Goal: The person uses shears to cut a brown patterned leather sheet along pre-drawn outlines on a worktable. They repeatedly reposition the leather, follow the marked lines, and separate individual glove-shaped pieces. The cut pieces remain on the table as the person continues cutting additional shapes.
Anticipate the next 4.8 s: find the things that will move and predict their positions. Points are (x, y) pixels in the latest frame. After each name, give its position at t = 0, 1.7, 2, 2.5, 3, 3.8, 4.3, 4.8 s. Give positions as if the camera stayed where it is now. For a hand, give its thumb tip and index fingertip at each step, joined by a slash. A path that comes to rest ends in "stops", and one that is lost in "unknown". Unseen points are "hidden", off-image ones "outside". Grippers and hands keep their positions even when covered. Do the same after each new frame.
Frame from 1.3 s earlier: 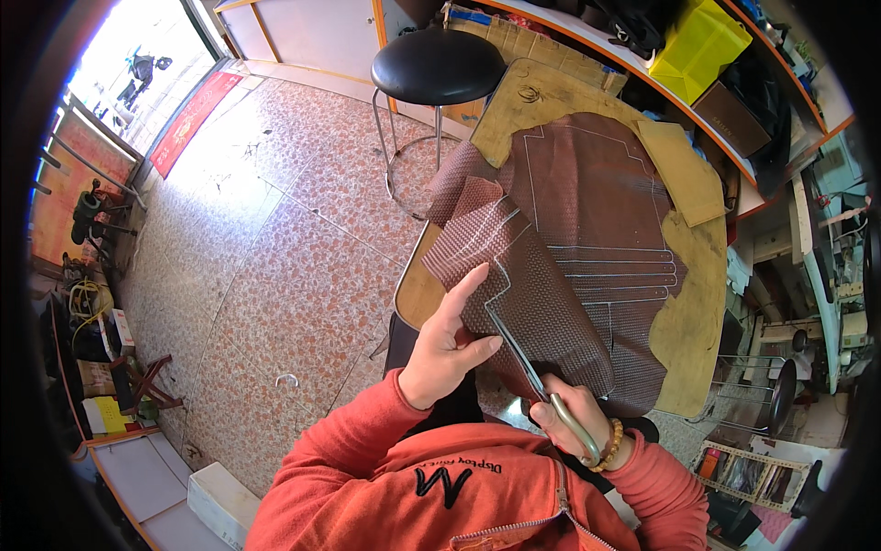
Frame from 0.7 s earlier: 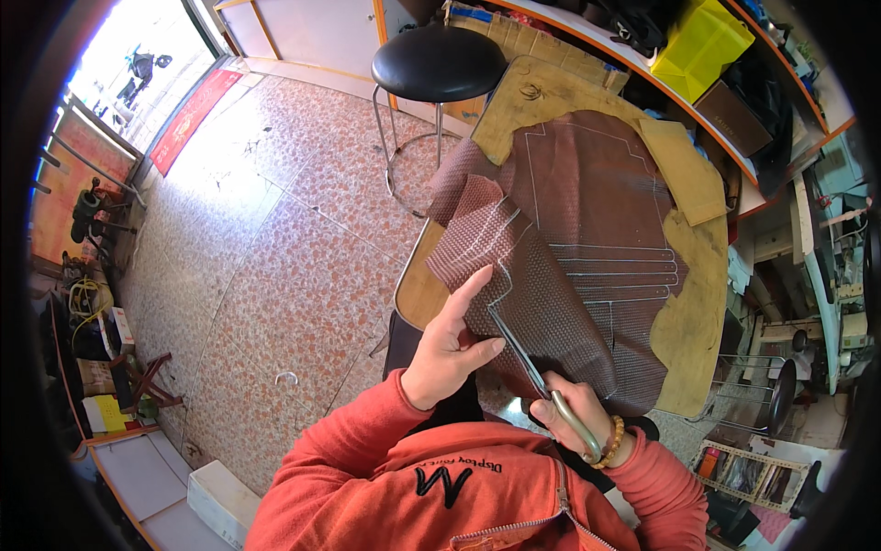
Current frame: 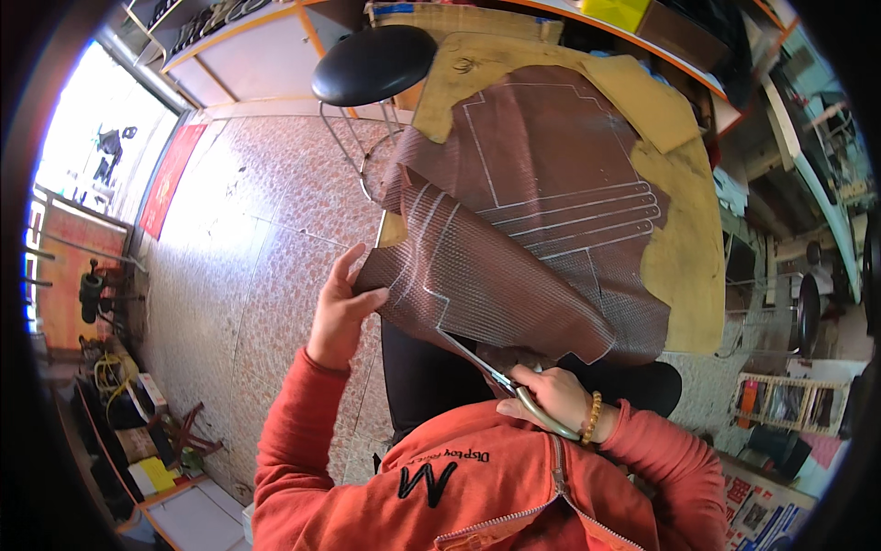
metal shears with red handle: (507, 383) (617, 374) (616, 372) (613, 373) (610, 380) stops
brown patterned leather sheet: (523, 227) (574, 212) stops
left hand: (382, 295)/(368, 248) (532, 272)/(563, 277) (531, 274)/(565, 283) (535, 284)/(563, 298) (544, 292)/(566, 296) (552, 293)/(576, 297) (553, 292)/(578, 294) (585, 315)/(589, 299)
right hand: (498, 408)/(511, 384) (604, 413)/(625, 366) (601, 408)/(623, 359) (596, 411)/(610, 357) (619, 408)/(585, 392) (614, 406)/(584, 384) stops

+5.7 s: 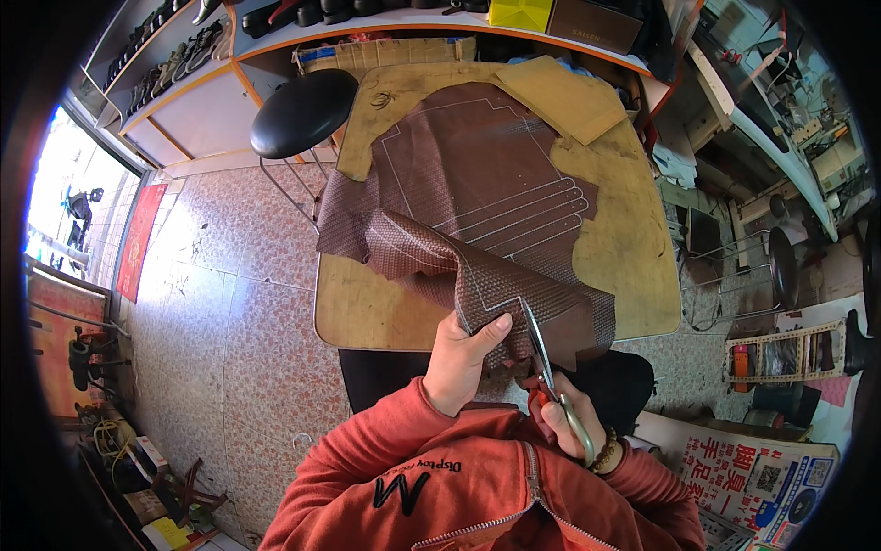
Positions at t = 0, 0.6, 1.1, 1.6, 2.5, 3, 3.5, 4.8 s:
metal shears with red handle: (548, 380) (548, 383) (546, 382) (542, 386) (514, 379) (504, 381) (505, 377) (494, 384)
brown patterned leather sheet: (475, 227) (473, 228) (473, 227) (471, 229) (450, 240) (447, 242) (446, 239) (440, 246)
left hand: (506, 318)/(509, 303) (503, 321)/(509, 306) (501, 322)/(507, 308) (458, 298)/(483, 303) (430, 359)/(438, 336) (415, 371)/(429, 349) (413, 330)/(418, 294) (407, 336)/(407, 281)
right hand: (540, 405)/(529, 382) (541, 406)/(526, 391) (541, 403)/(525, 390) (542, 412)/(525, 394) (528, 384)/(504, 395) (523, 394)/(494, 397) (505, 408)/(496, 385) (494, 416)/(486, 391)

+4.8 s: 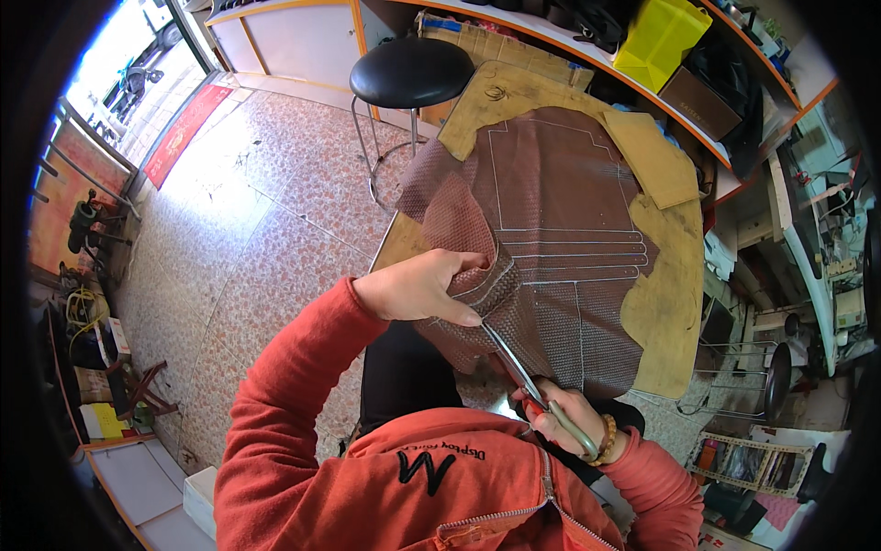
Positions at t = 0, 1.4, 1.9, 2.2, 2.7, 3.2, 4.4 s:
metal shears with red handle: (534, 391) (537, 392) (511, 427) (612, 386) (622, 325) (681, 303) (540, 432)
brown patterned leather sheet: (537, 251) (536, 251) (527, 262) (524, 267) (518, 270) (561, 263) (560, 274)
left hand: (478, 322)/(490, 270) (487, 308)/(487, 264) (421, 342)/(432, 330) (391, 372)/(399, 365) (411, 382)/(411, 368) (508, 353)/(513, 332) (502, 399)/(514, 379)
right hand: (531, 420)/(518, 396) (527, 422)/(527, 396) (507, 456)/(511, 429) (594, 410)/(606, 384) (625, 336)/(626, 318) (663, 318)/(678, 300) (519, 459)/(545, 423)

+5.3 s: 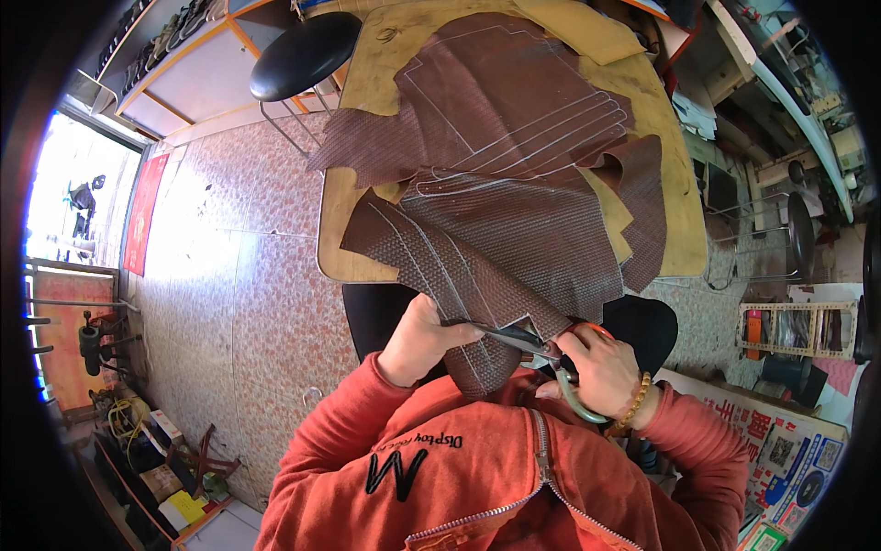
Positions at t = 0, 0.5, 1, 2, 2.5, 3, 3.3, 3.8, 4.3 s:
metal shears with red handle: (548, 353) (548, 354) (549, 354) (554, 367) (574, 372) (572, 371) (572, 371) (570, 371) (559, 352)
left hand: (478, 332)/(487, 300) (457, 303)/(468, 292) (459, 297)/(469, 286) (491, 325)/(495, 292) (519, 327)/(522, 300) (519, 327)/(519, 297) (519, 329)/(518, 293) (518, 329)/(519, 298) (521, 335)/(524, 309)
right hand: (538, 396)/(561, 341) (538, 390)/(561, 343) (540, 388)/(561, 342) (542, 402)/(550, 370) (569, 400)/(562, 386) (561, 404)/(562, 382) (559, 405)/(566, 385) (555, 403)/(569, 386) (550, 383)/(558, 366)

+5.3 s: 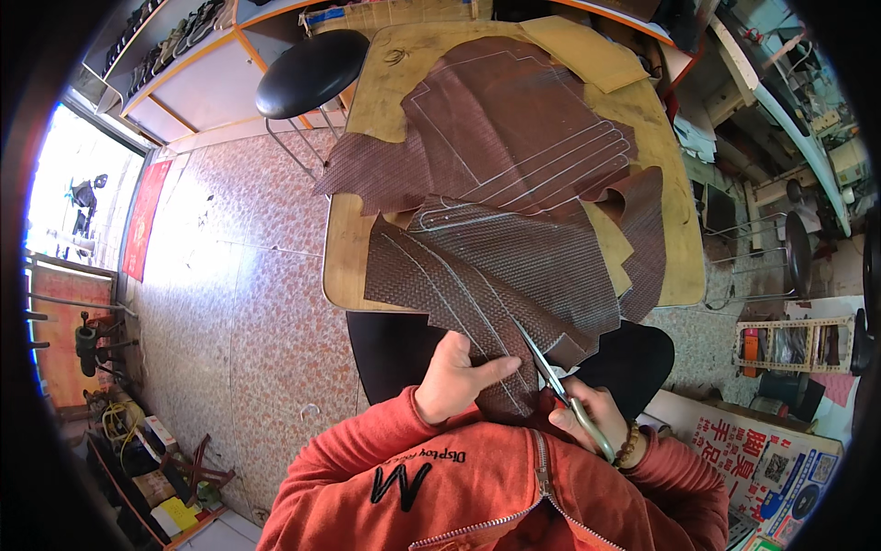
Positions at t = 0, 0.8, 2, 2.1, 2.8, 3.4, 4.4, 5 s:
metal shears with red handle: (557, 386) (543, 382) (540, 383) (539, 383) (529, 375) (530, 376) (514, 363) (512, 362)
left hand: (510, 358)/(512, 330) (480, 347)/(471, 310) (449, 320)/(442, 290) (450, 321)/(443, 291) (460, 334)/(451, 293) (463, 338)/(456, 299) (462, 347)/(455, 297) (460, 345)/(456, 305)
right hand: (545, 419)/(550, 393) (527, 412)/(533, 378) (525, 416)/(540, 397) (524, 414)/(537, 396) (514, 398)/(530, 408) (516, 401)/(514, 370) (498, 390)/(499, 363) (497, 389)/(498, 363)

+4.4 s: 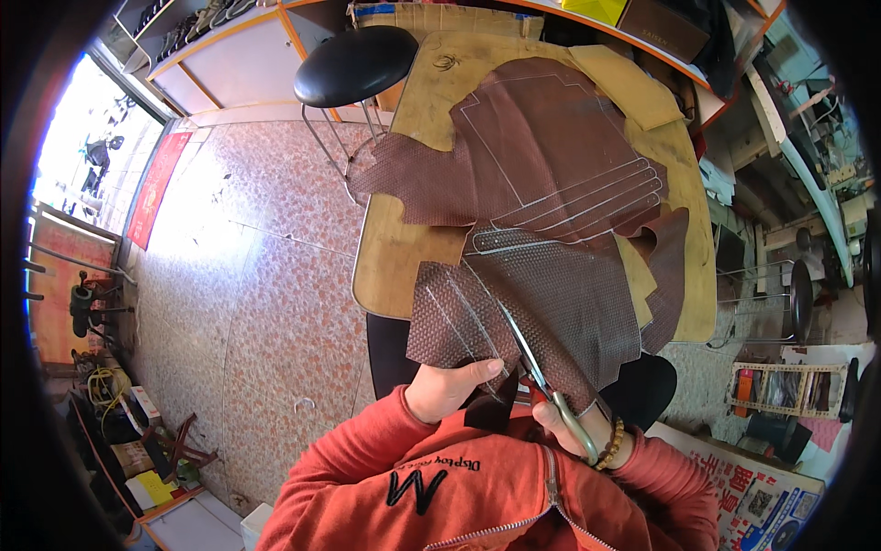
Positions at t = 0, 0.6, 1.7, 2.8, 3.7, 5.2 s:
left hand: (495, 364)/(492, 314) (494, 362)/(492, 322) (482, 345)/(508, 280) (486, 345)/(502, 277) (488, 347)/(501, 279) (490, 354)/(500, 274)
right hand: (528, 409)/(527, 383) (527, 408)/(526, 382) (534, 419)/(525, 396) (536, 417)/(529, 402) (533, 420)/(531, 394) (528, 411)/(532, 392)

